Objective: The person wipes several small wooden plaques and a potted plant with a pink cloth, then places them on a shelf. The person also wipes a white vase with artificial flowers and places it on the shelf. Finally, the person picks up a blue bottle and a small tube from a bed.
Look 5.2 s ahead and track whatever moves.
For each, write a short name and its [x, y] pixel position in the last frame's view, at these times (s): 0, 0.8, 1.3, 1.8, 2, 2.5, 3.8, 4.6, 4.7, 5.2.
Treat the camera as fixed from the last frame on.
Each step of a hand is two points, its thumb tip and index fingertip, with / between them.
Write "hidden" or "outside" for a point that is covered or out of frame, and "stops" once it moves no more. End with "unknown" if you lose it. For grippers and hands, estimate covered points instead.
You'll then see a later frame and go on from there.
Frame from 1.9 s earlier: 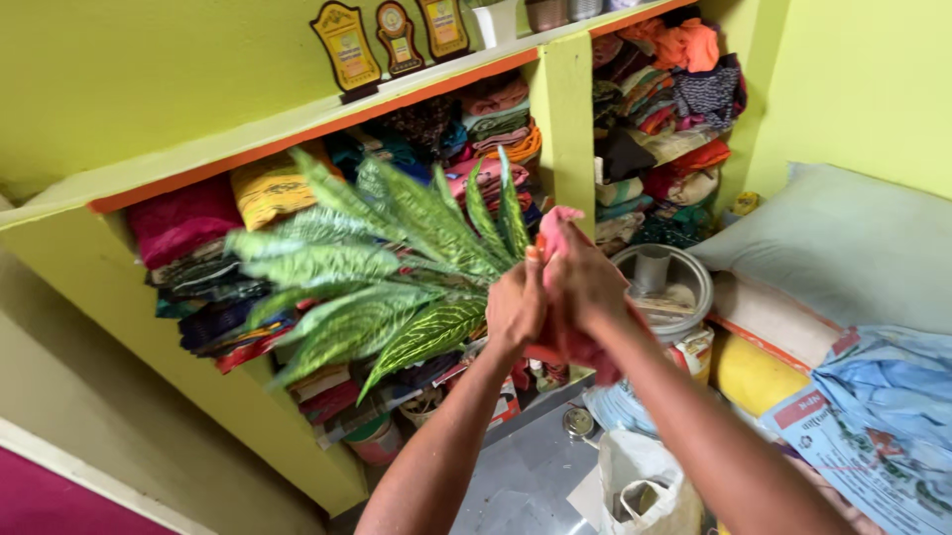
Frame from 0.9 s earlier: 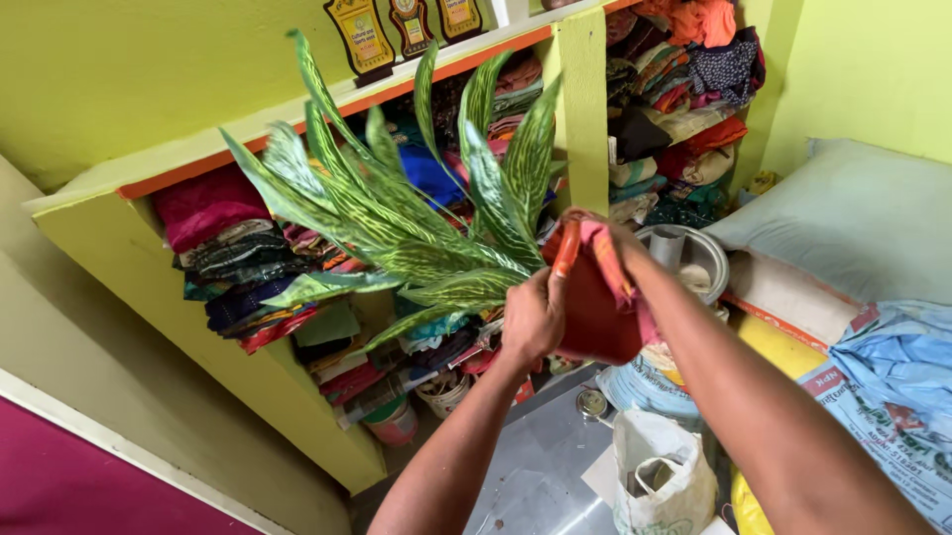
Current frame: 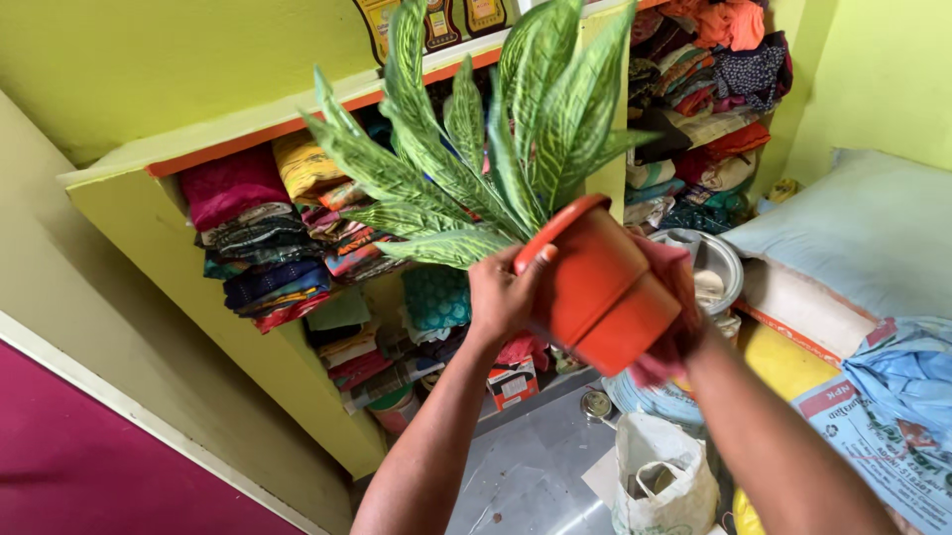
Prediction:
leafy plant in red pot: [588, 275] [575, 275] [567, 245] [526, 270] [538, 320] [556, 316] [492, 244] [358, 259] [332, 239] [214, 103]
pink cloth: [669, 305] [626, 301] [619, 315] [616, 233] [543, 258] [538, 229] [596, 317] [416, 280] [391, 266] [300, 143]
left hand: [550, 248]/[534, 259] [579, 278]/[560, 286] [552, 251]/[535, 266] [540, 270]/[499, 279] [545, 269]/[513, 276] [552, 248]/[532, 265] [402, 224]/[417, 262] [326, 234]/[281, 241] [292, 224]/[248, 217] [137, 116]/[93, 78]
right hand: [636, 247]/[616, 230] [604, 238]/[602, 232] [631, 256]/[608, 244] [599, 259]/[601, 231] [541, 265]/[543, 240] [540, 227]/[552, 220] [562, 280]/[574, 258] [388, 249]/[381, 217] [365, 227]/[357, 193] [245, 97]/[232, 46]

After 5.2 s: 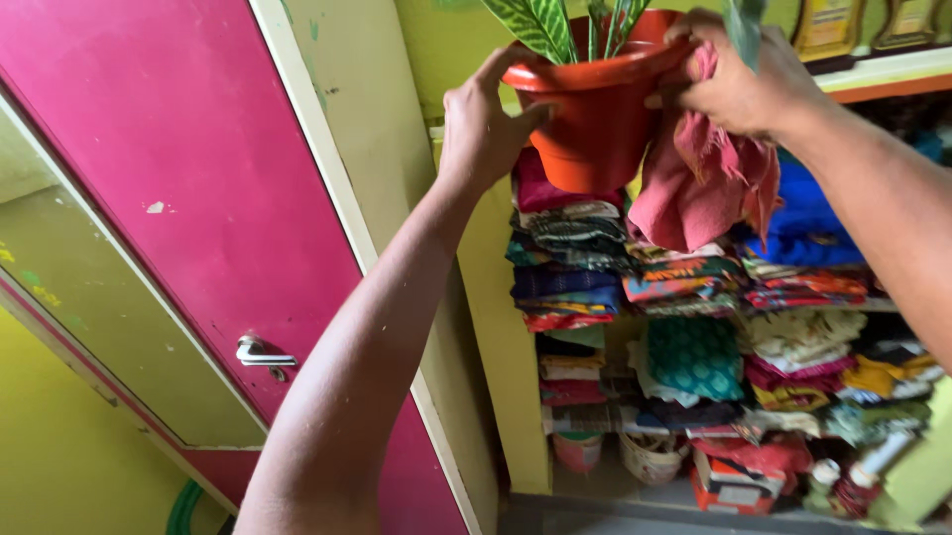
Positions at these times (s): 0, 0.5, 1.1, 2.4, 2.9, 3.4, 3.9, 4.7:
leafy plant in red pot: [592, 104] [499, 53] [484, 94] [455, 99] stops
pink cloth: [702, 178] [590, 90] [555, 106] [604, 50] [728, 104] [727, 85] [589, 72] [541, 125]
wide yellow wooden plaque: [827, 30] [827, 30] [827, 30] [827, 30] [827, 30] [816, 34] [679, 39] [595, 75]
small round-topped wooden plaque: [910, 22] [910, 22] [910, 22] [910, 22] [910, 22] [877, 48] [738, 42] [637, 82]
left hand: [553, 111]/[533, 59] [481, 32]/[465, 7] [466, 80]/[454, 59] [683, 17]/[687, 21] [760, 51]/[754, 32] [782, 19]/[768, 13] [644, 5]/[625, 16] [569, 60]/[556, 56]
right hand: [661, 106]/[680, 38] [546, 36]/[550, 7] [515, 79]/[517, 58] [837, 9]/[846, 10] [909, 17]/outside [886, 4]/outside outside [595, 51]/[589, 30]

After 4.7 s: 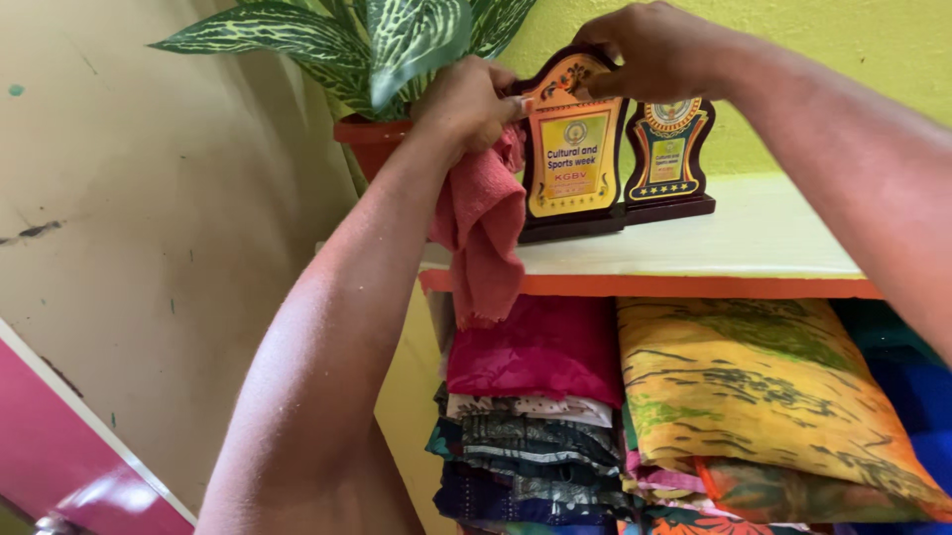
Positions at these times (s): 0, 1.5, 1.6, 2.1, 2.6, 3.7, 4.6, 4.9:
pink cloth: [482, 223] [485, 253] [503, 252] [511, 259] [463, 265] outside [873, 156] [679, 178]
narrow yellow wooden plaque: outside outside outside outside outside outside outside [922, 91]
left hand: [532, 111]/[513, 101] [527, 177]/[538, 158] [537, 175]/[553, 156] [541, 179]/[560, 161] [496, 194]/[477, 169] outside outside [762, 46]/[746, 29]
right hand: [586, 95]/[579, 53] [678, 129]/[656, 91] [680, 117]/[660, 87] [671, 111]/[648, 87] [656, 112]/[629, 95] outside unknown

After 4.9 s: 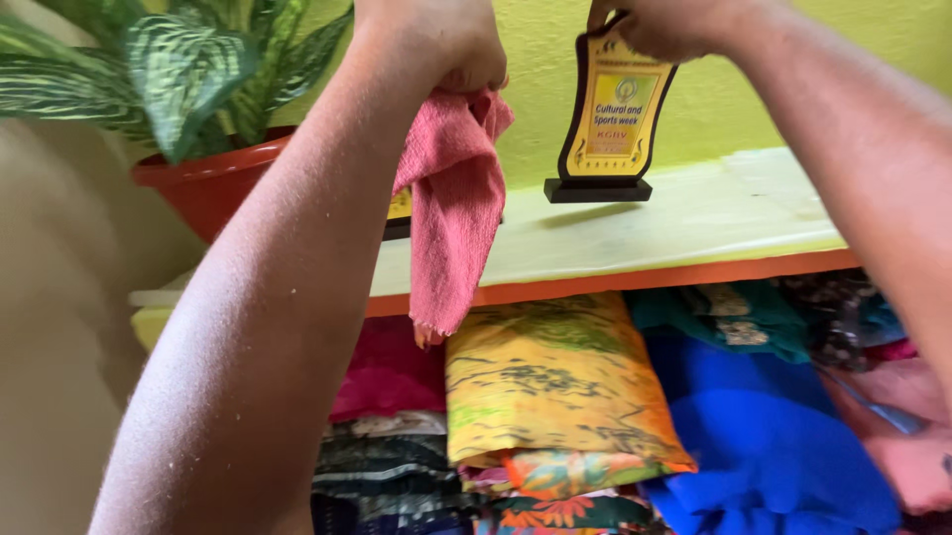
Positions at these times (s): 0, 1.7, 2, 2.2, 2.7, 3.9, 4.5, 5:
pink cloth: [451, 201] hidden hidden outside outside [781, 289] [930, 184] outside
narrow yellow wooden plaque: [613, 116] [555, 151] stops

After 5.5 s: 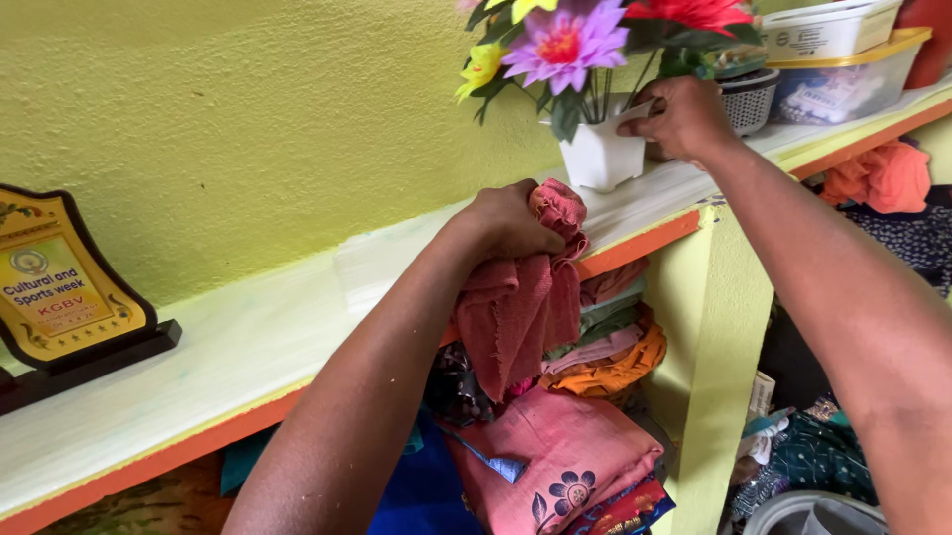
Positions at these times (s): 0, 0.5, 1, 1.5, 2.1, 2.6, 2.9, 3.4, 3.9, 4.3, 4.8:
pink cloth: [521, 297] [521, 299] [521, 274] outside hidden hidden hidden hidden hidden hidden hidden
left hand: [560, 252]/[534, 198] [556, 252]/[531, 197] [571, 204]/[533, 136] [783, 515]/[744, 341] unknown
right hand: [620, 133]/[636, 108] [630, 136]/[641, 104] [688, 168]/[692, 162] [931, 485]/[949, 483] unknown

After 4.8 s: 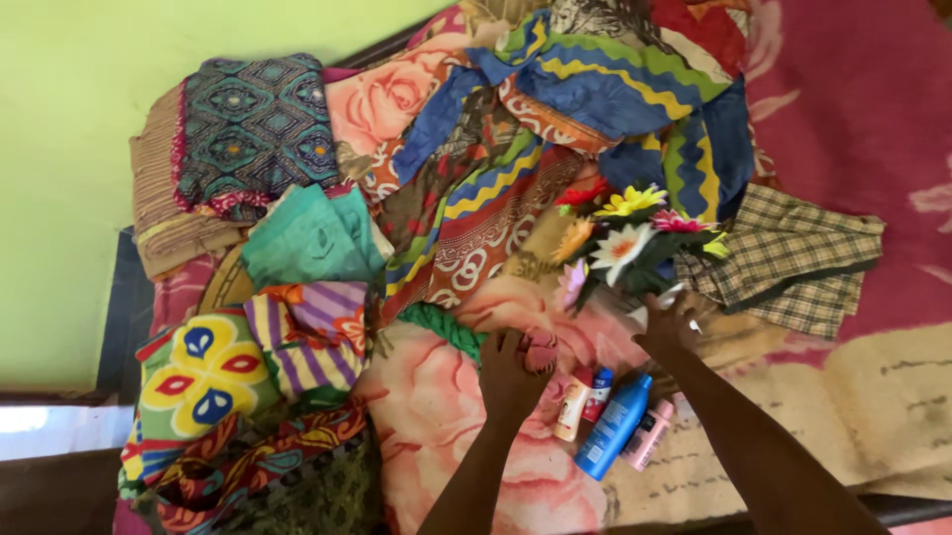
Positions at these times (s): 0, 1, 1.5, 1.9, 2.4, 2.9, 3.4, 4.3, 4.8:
pink cloth: [538, 351] [328, 515] outside hidden hidden hidden hidden hidden hidden
white vase with multicoloured flowers: [654, 305] [375, 433] outside hidden hidden hidden hidden hidden hidden
left hand: [554, 359]/[526, 339] [313, 493]/[268, 502] outside unknown
right hand: [634, 341]/[647, 300] [415, 363]/[400, 345] outside unknown

